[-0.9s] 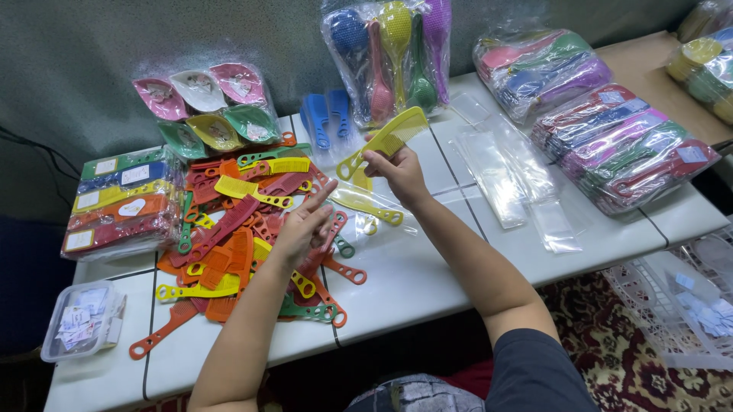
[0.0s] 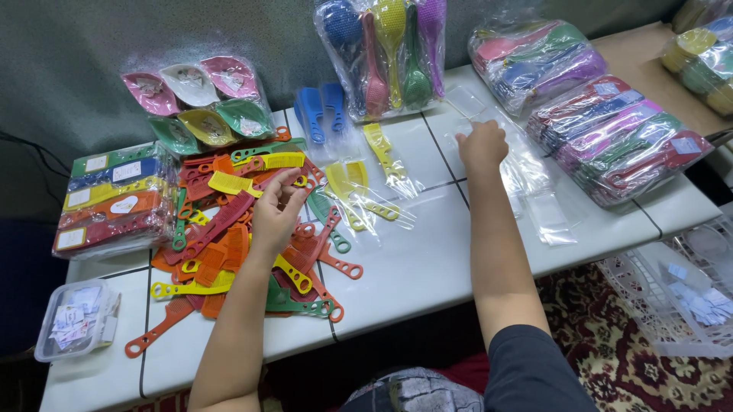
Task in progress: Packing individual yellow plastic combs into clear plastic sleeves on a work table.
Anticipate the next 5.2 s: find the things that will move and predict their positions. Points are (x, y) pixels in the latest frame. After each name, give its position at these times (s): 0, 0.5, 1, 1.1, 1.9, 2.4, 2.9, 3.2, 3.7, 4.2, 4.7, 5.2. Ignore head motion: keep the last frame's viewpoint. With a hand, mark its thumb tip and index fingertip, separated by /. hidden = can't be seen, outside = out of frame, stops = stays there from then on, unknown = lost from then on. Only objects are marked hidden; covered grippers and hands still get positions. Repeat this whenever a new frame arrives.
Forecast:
yellow plastic comb: (244, 187) (244, 187) (257, 198) (257, 200) (262, 193) (324, 171) (368, 174) (366, 172) (362, 167) (357, 167) (358, 166) (343, 146)
clear plastic sleeve: hidden (473, 125) (470, 118) (467, 119) (407, 173) (412, 165) (405, 163) (407, 160) (411, 164) (412, 163) (409, 161) (420, 148)
left hand: (303, 193)/(297, 172) (273, 207)/(252, 183) (267, 210)/(256, 189) (267, 209)/(259, 191) (267, 201)/(264, 196) (328, 158)/(330, 154) (369, 170)/(375, 158) (369, 166)/(376, 156) (367, 161)/(374, 153) (363, 158)/(366, 156) (367, 158)/(367, 159) (323, 136)/(342, 129)
right hand: (458, 136)/(472, 130) (468, 126)/(469, 128) (454, 100)/(452, 101) (452, 101)/(450, 103) (401, 139)/(399, 143) (391, 141)/(391, 151) (402, 137)/(400, 146) (404, 138)/(403, 139) (419, 126)/(419, 129) (411, 129)/(413, 130) (391, 145)/(396, 142) (409, 131)/(404, 126)

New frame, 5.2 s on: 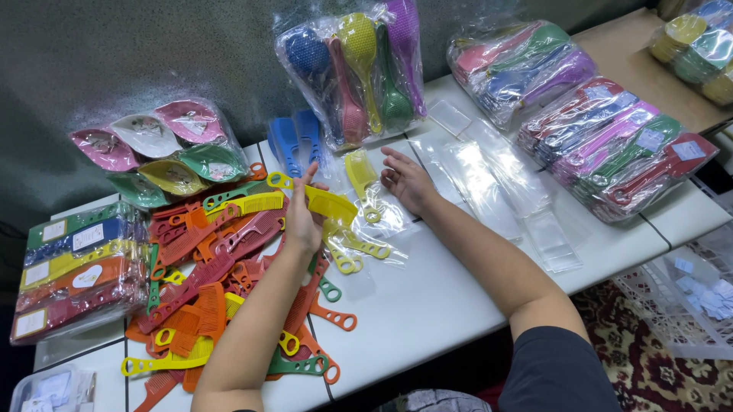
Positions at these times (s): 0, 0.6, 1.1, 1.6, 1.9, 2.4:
yellow plastic comb: (313, 197) (305, 184) (312, 182) (299, 180) (269, 159) (221, 162)
clear plastic sleeve: (401, 174) (410, 160) (406, 170) (412, 166) (417, 162) (412, 158)
left hand: (294, 178)/(316, 165) (301, 192)/(300, 162) (314, 180)/(310, 179) (299, 174)/(297, 176) (273, 155)/(271, 156) (223, 157)/(221, 155)

